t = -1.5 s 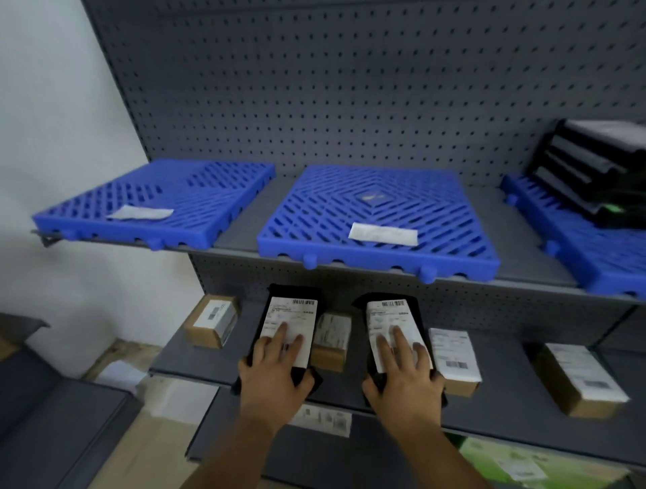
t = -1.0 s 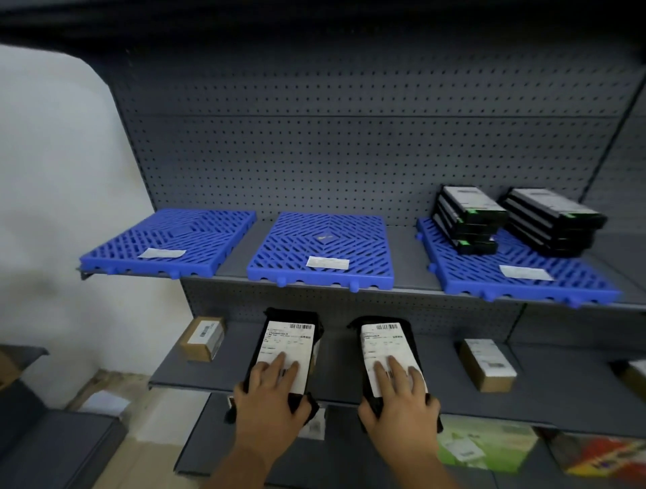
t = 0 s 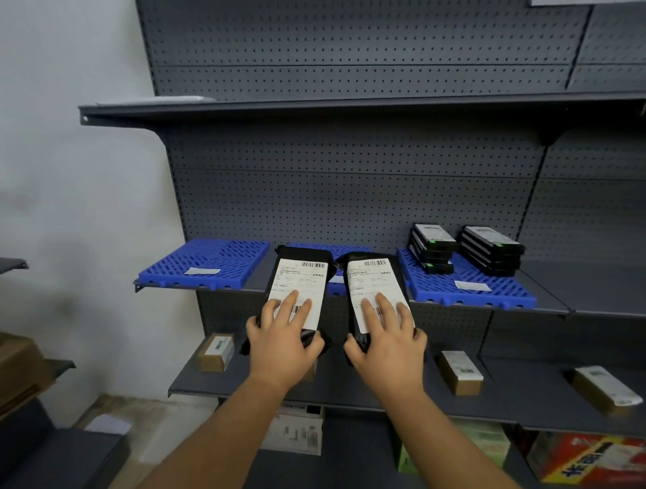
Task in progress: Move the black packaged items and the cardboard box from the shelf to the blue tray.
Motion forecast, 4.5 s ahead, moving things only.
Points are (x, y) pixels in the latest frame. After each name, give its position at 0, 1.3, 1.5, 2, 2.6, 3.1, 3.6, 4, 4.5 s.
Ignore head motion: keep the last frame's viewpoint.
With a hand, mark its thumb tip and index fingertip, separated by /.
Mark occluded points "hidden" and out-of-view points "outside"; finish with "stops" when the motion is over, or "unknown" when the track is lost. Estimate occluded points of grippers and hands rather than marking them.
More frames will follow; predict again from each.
black plastic package with white label: (297, 295) (305, 248) (307, 248) (309, 246) (309, 246) (309, 246) hidden hidden hidden
black plastic package with white label: (374, 297) (353, 243) (353, 245) (356, 248) (356, 248) (356, 248) hidden hidden hidden
left hand: (318, 334)/(307, 305) (318, 244)/(312, 234) (323, 245)/(314, 234) (341, 251)/(333, 228) (431, 274)/(424, 247) (537, 279)/(536, 250) outside outside outside
right hand: (348, 336)/(366, 307) (332, 247)/(346, 237) (332, 250)/(346, 239) (346, 251)/(356, 234) (433, 272)/(442, 248) (544, 279)/(561, 267) outside outside outside

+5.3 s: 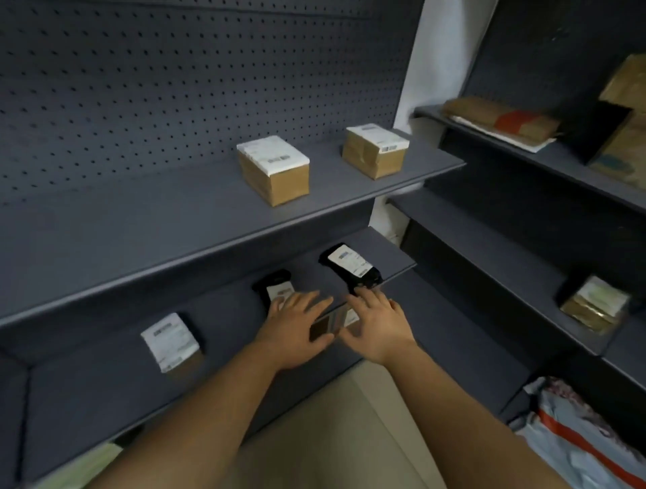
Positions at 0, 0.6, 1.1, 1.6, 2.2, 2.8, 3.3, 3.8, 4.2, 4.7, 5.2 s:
black plastic package with white label: (278, 292) (278, 292) (278, 292) (284, 301) (288, 296) (288, 298) (221, 372) outside hidden hidden hidden
black plastic package with white label: (351, 264) (351, 264) (351, 264) (347, 264) (348, 264) (335, 265) (294, 311) outside outside hidden hidden
left hand: (332, 333)/(330, 295) (327, 308)/(311, 290) (313, 308)/(294, 290) (308, 313)/(292, 298) (312, 304)/(297, 288) (328, 310)/(305, 296) (284, 394)/(251, 372) outside unknown
right hand: (340, 326)/(345, 291) (349, 299)/(348, 282) (353, 289)/(351, 271) (351, 288)/(348, 268) (352, 287)/(348, 268) (348, 293)/(338, 277) (315, 363)/(301, 331) outside unknown

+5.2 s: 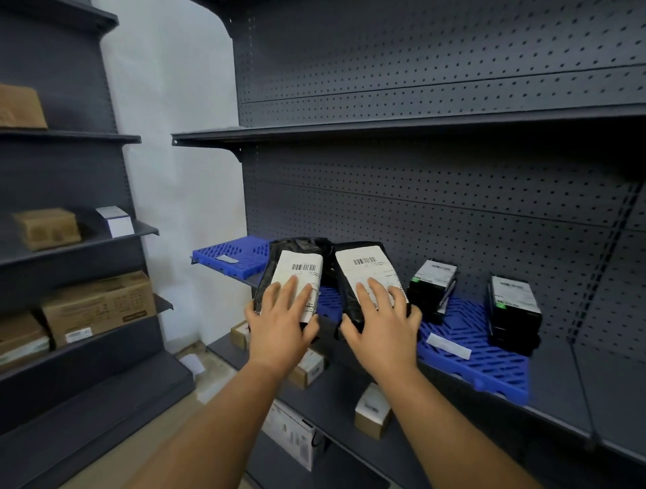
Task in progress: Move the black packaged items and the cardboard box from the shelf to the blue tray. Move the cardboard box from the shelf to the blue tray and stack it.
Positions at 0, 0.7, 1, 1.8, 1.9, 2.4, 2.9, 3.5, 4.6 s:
black plastic package with white label: (295, 280) (306, 248) (311, 242) (314, 247) stops
black plastic package with white label: (368, 281) (358, 252) (358, 252) (357, 257) stops
left hand: (314, 316)/(306, 288) (310, 257)/(309, 240) (309, 248)/(312, 235) (312, 254)/(318, 236) (313, 264)/(320, 243) (327, 357)/(339, 335) (353, 421)/(367, 399) (399, 445)/(401, 420) (385, 422)/(386, 401)
right hand: (345, 318)/(361, 291) (333, 256)/(350, 243) (327, 250)/(347, 241) (316, 262)/(336, 250) (317, 272)/(335, 259) (334, 362)/(354, 346) (362, 434)/(383, 418) (409, 450)/(427, 442) (440, 461)/(457, 443)

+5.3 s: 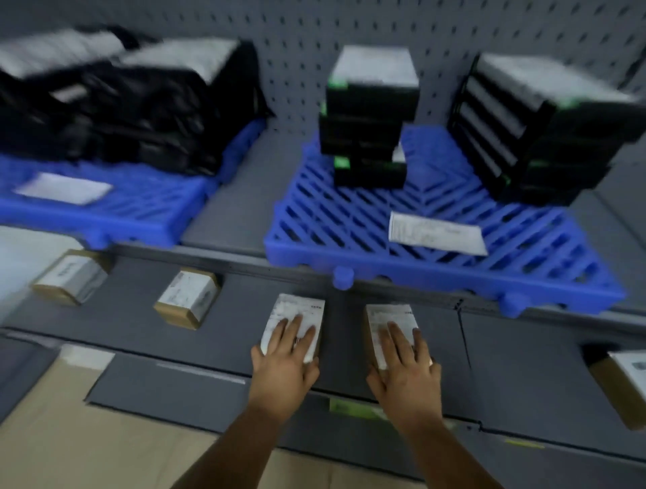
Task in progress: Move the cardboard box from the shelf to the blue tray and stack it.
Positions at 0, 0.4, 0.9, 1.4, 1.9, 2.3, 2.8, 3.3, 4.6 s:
small cardboard box with white label: (294, 329) (177, 358) outside outside outside outside outside outside outside
small cardboard box with white label: (392, 338) (322, 362) (71, 394) outside outside outside outside (30, 94) (30, 94)
left hand: (312, 365)/(310, 339) (186, 429)/(195, 377) outside outside outside outside outside outside outside
right hand: (369, 383)/(383, 337) (279, 439)/(303, 375) outside outside outside outside outside outside outside

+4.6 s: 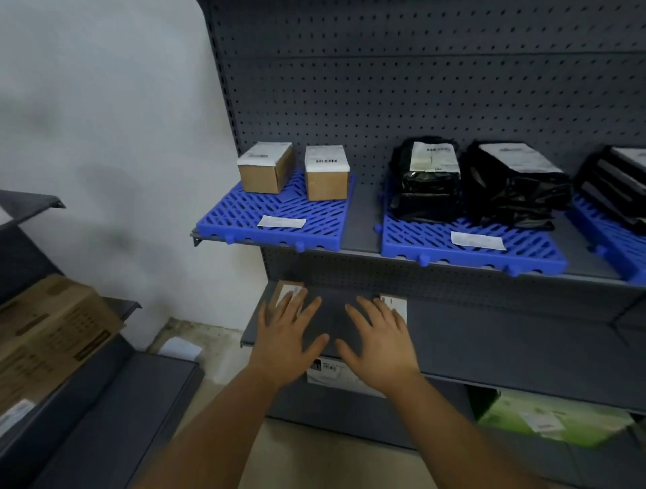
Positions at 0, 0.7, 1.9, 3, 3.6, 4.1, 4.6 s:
small cardboard box with barcode label: (288, 295) (288, 295) (288, 298) (288, 304) (262, 302) (245, 196) (253, 134)
small cardboard box with barcode label: (394, 309) (394, 309) (360, 309) (342, 306) (349, 302) (335, 190) (327, 134)
left hand: (326, 333)/(318, 295) (325, 335)/(322, 313) (307, 311)/(299, 290) (293, 319)/(290, 309) (273, 345)/(265, 315) (251, 210)/(240, 175) (257, 130)/(253, 110)
right hand: (339, 339)/(348, 303) (358, 336)/(373, 320) (341, 321)/(350, 300) (317, 332)/(328, 308) (314, 355)/(332, 313) (294, 230)/(317, 194) (291, 154)/(308, 128)

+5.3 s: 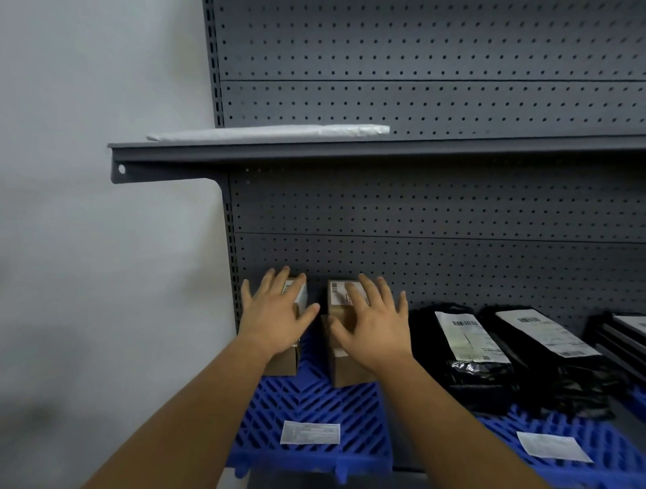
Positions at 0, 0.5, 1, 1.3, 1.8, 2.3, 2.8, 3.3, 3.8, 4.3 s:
left hand: (317, 301)/(303, 269) (407, 361)/(386, 305) outside outside outside outside outside outside outside outside
right hand: (332, 314)/(348, 281) (418, 369)/(426, 314) outside outside outside outside outside outside outside outside

